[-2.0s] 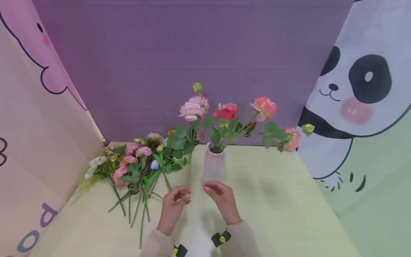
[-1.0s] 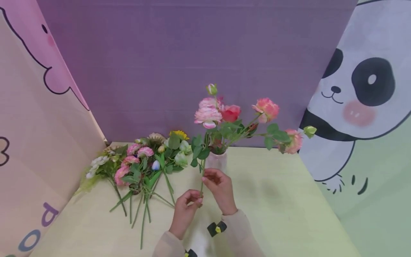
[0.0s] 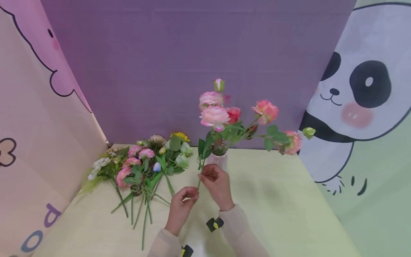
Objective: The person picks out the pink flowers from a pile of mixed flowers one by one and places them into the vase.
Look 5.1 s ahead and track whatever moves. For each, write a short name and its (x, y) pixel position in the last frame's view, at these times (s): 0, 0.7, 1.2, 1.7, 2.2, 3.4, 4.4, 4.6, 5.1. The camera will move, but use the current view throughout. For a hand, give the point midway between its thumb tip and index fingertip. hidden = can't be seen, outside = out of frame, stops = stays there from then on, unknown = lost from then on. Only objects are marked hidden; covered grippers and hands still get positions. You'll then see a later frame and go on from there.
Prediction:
pale pink rose stem: (213, 132) (214, 112) (219, 101) (234, 92) (247, 91) (222, 112) (206, 121) (205, 124) (210, 126)
left hand: (199, 193) (192, 194) (176, 193) (149, 193) (144, 194) (145, 197) (145, 201) stops
right hand: (201, 172) (211, 152) (215, 139) (223, 131) (229, 128) (221, 144) (216, 151) (216, 149) (219, 148)

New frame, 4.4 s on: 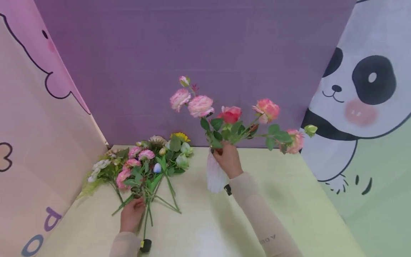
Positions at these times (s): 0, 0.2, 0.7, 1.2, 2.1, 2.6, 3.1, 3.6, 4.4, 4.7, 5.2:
coral pink rose stem: (132, 178) (132, 178) (132, 178) (132, 178) (134, 177) (135, 173) (136, 164) (149, 159) (179, 161) (193, 164) (211, 164)
left hand: (145, 203) (146, 203) (147, 203) (152, 201) (165, 195) (166, 194) (166, 191) (176, 189) (194, 191) (203, 196) (210, 200)
right hand: (217, 151) (217, 150) (220, 148) (231, 156) (230, 179) (228, 184) (224, 187) (219, 190) (214, 186) (206, 187) (208, 190)

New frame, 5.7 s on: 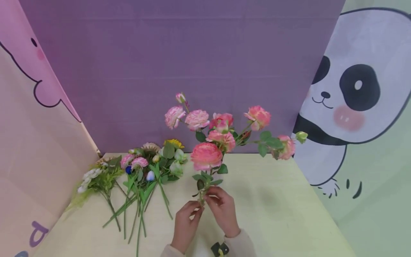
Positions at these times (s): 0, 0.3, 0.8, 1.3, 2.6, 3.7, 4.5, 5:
coral pink rose stem: (208, 168) (218, 166) (258, 154) (278, 137) (256, 144) (246, 147) stops
left hand: (204, 206) (197, 203) (183, 204) (182, 207) (173, 207) (137, 206) (137, 215) (137, 215)
right hand: (206, 193) (211, 189) (232, 170) (244, 150) (229, 155) (223, 158) (225, 160) (228, 175)

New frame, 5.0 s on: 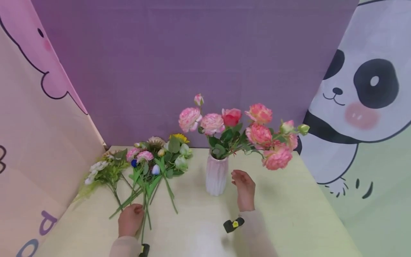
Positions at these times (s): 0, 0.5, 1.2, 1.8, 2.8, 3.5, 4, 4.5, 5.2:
pink and cream rose stem: (145, 163) (144, 163) (153, 151) (165, 150) (196, 160) (207, 157) (213, 138) (212, 127) (210, 116)
left hand: (143, 209) (145, 207) (156, 199) (175, 203) (199, 211) (210, 199) (210, 184) (207, 172) (208, 170)
right hand: (234, 172) (231, 181) (226, 186) (209, 198) (199, 201) (210, 188) (217, 174) (219, 160) (219, 151)

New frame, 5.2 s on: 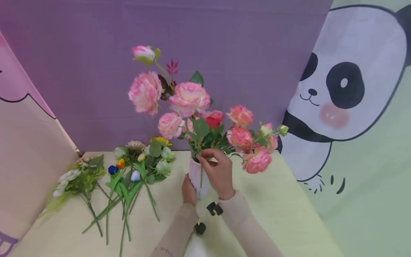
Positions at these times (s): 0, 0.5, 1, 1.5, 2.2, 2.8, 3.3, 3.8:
pink and cream rose stem: (191, 119) (188, 113) (183, 104) (166, 118) (166, 126) (162, 136) (163, 140) (164, 139)
right hand: (201, 155) (202, 144) (199, 136) (193, 140) (194, 151) (193, 156) (190, 158) (194, 160)

